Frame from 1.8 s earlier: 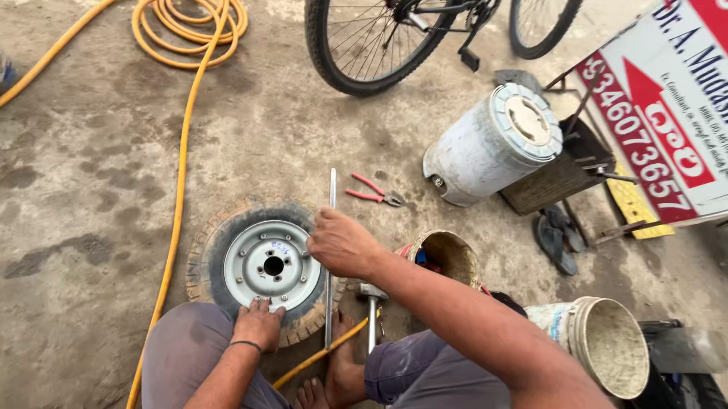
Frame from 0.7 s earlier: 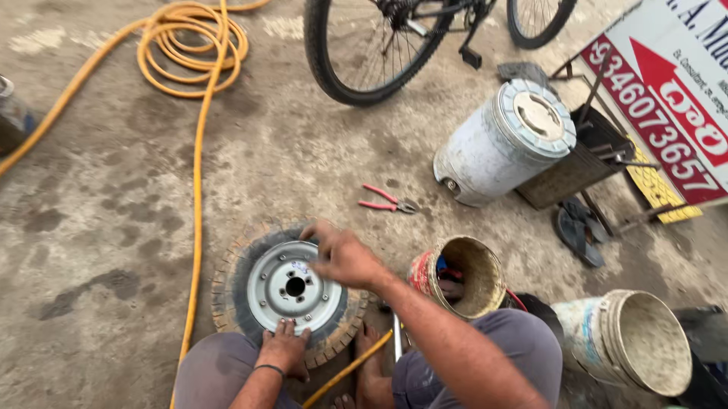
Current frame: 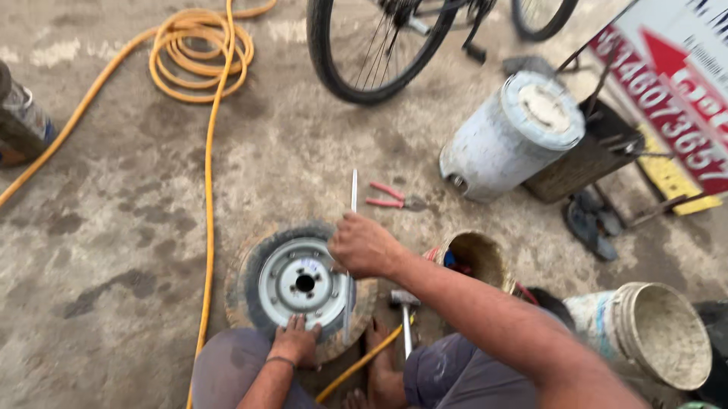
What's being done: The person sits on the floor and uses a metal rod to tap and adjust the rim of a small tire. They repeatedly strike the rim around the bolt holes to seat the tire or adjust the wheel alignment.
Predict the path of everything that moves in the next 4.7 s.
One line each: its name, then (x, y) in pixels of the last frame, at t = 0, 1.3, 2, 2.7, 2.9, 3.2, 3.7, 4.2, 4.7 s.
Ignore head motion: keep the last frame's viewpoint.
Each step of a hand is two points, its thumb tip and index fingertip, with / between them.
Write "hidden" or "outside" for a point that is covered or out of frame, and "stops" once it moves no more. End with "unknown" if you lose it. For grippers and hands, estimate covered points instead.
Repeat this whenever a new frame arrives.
metal T-handle socket wrench: (349, 257) (360, 254) (377, 243) (331, 251) (341, 230) (355, 221) (359, 236) (363, 251) (362, 250)
left hand: (319, 371)/(317, 323) (317, 355)/(321, 316) (319, 354)/(324, 317) (325, 355)/(325, 318) (329, 355)/(327, 316) (328, 354)/(327, 315) (330, 352)/(328, 316) (328, 359)/(326, 321) (326, 340)/(322, 312)
right hand: (344, 252)/(346, 248) (355, 215)/(364, 215) (343, 257)/(372, 255) (319, 262)/(333, 251) (337, 241)/(339, 213) (352, 203)/(366, 192) (348, 286)/(357, 248) (345, 257)/(360, 247) (357, 227)/(374, 198)

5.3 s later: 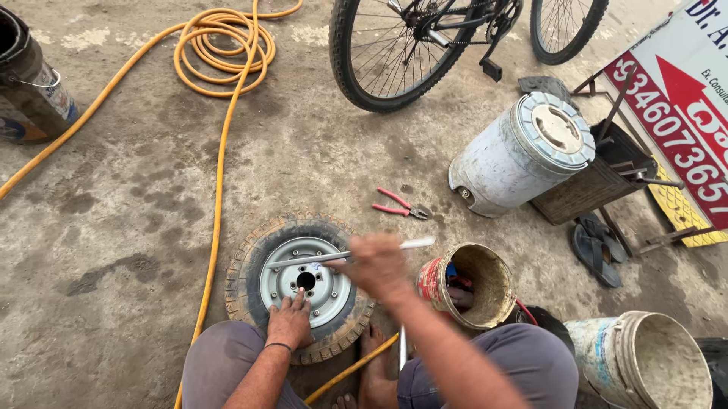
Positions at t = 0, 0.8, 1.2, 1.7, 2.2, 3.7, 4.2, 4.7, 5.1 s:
metal T-handle socket wrench: (347, 254) (335, 246) (354, 249) (372, 239) (375, 255) (380, 266) (369, 271) (332, 234) (302, 233)
left hand: (304, 334)/(306, 298) (325, 349)/(323, 325) (331, 343)/(324, 322) (333, 340)/(330, 318) (332, 338)/(328, 316) (338, 331)/(330, 316) (335, 328)/(322, 324) (305, 276)/(299, 272) (304, 254)/(298, 248)
right hand: (325, 274)/(361, 263) (330, 251)/(329, 233) (357, 218)/(369, 206) (346, 252)/(379, 258) (357, 255)/(379, 207) (383, 266)/(379, 216) (361, 265)/(369, 261) (329, 238)/(335, 235) (299, 235)/(300, 225)

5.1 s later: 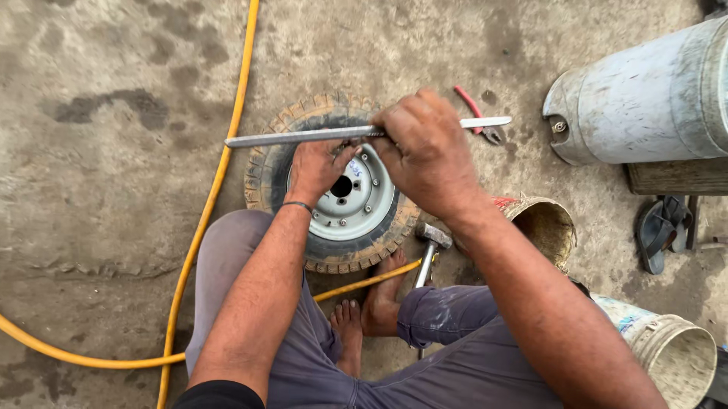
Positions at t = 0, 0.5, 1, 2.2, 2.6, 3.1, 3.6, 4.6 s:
metal T-handle socket wrench: (370, 131) (383, 125) (382, 130) (408, 204) (384, 153) (376, 145) (369, 138) (380, 130)
left hand: (357, 152)/(352, 141) (351, 144)/(345, 137) (349, 152)/(338, 134) (445, 106)/(487, 36) (461, 141)/(473, 117) (426, 114)/(449, 63) (444, 145)/(439, 115) (392, 69)/(364, 8)
right hand: (375, 143)/(384, 130) (384, 130)/(387, 123) (383, 151)/(385, 133) (400, 304)/(393, 270) (442, 244)/(450, 235) (409, 255)/(412, 231) (469, 182)/(518, 114) (383, 249)/(395, 234)

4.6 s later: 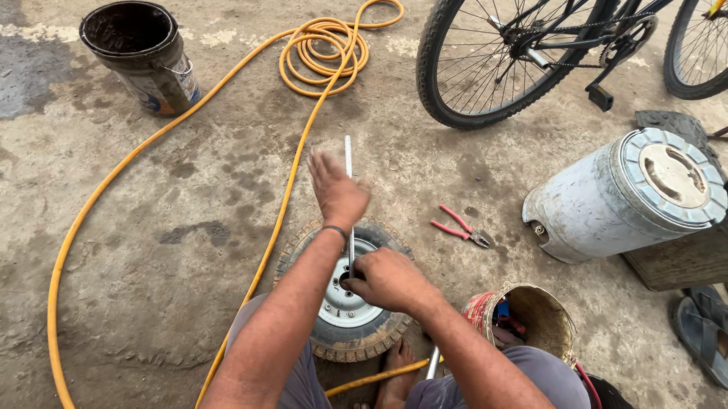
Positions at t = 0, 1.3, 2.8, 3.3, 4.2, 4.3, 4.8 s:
left hand: (362, 178)/(337, 149) (374, 187)/(362, 151) (358, 187)/(346, 158) (387, 200)/(368, 202) (395, 193)/(382, 191) (391, 191)/(385, 185) (313, 268)/(303, 237)
right hand: (354, 285)/(366, 278) (337, 307)/(346, 304) (354, 278)/(371, 270) (403, 230)/(410, 210) (392, 233)/(408, 234) (393, 237)/(409, 241) (384, 246)/(395, 258)

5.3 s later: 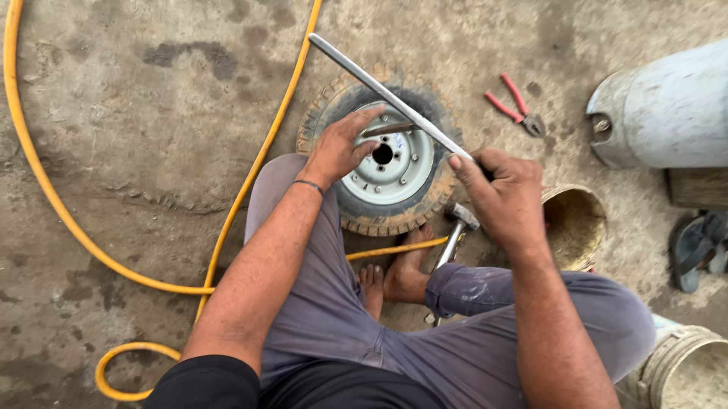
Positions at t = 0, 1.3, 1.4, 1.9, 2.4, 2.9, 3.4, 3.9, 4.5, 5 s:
metal T-handle socket wrench: (412, 118) (378, 159) (351, 156) (397, 144) (387, 152) (388, 158) (388, 164) (370, 144) (390, 148) (417, 172)
left hand: (372, 148)/(376, 115) (392, 163)/(388, 136) (400, 160)/(384, 149) (419, 145)/(425, 110) (423, 130)/(430, 64) (421, 110)/(426, 68) (444, 170)/(456, 150) (418, 168)/(442, 153) (419, 173)/(438, 162) (428, 149)/(457, 123)
right hand: (454, 162)/(462, 176) (482, 218)/(498, 182) (472, 221)/(504, 175) (391, 260)/(392, 233) (366, 267)/(364, 251) (364, 245)/(376, 232) (452, 189)/(475, 163) (446, 187)/(459, 164) (455, 186)/(473, 167) (415, 210)/(423, 186)

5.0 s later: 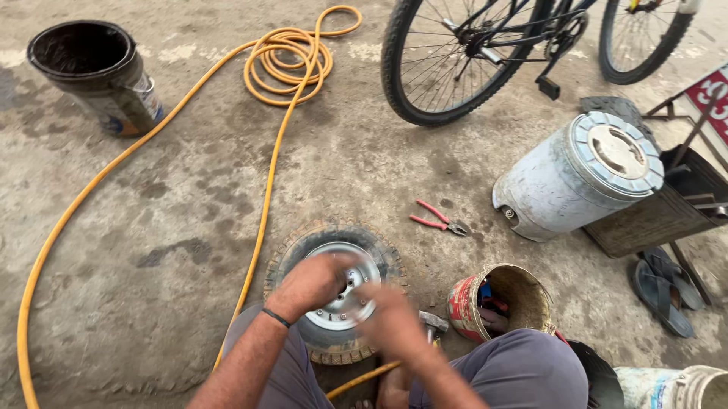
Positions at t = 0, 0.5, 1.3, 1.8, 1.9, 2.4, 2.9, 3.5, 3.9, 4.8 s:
metal T-handle socket wrench: (341, 291) (315, 258) (303, 283) (308, 269) (308, 262) (320, 305) (325, 292) (308, 293) (319, 286) (333, 291)
left hand: (344, 271)/(359, 247) (328, 245)/(324, 211) (358, 253)/(352, 243) (360, 256)/(353, 239) (334, 255)/(324, 239) (330, 321)/(325, 313) (329, 307)/(320, 277) (328, 280)/(309, 245) (356, 311)/(356, 294) (351, 295)/(356, 273)
right hand: (346, 322)/(349, 300) (319, 343)/(331, 327) (340, 344)/(366, 342) (328, 319)/(337, 331) (337, 317)/(338, 325) (356, 341)/(355, 328) (328, 360)/(330, 349) (309, 398)/(320, 381) (366, 367)/(379, 351) (354, 335)/(364, 313)

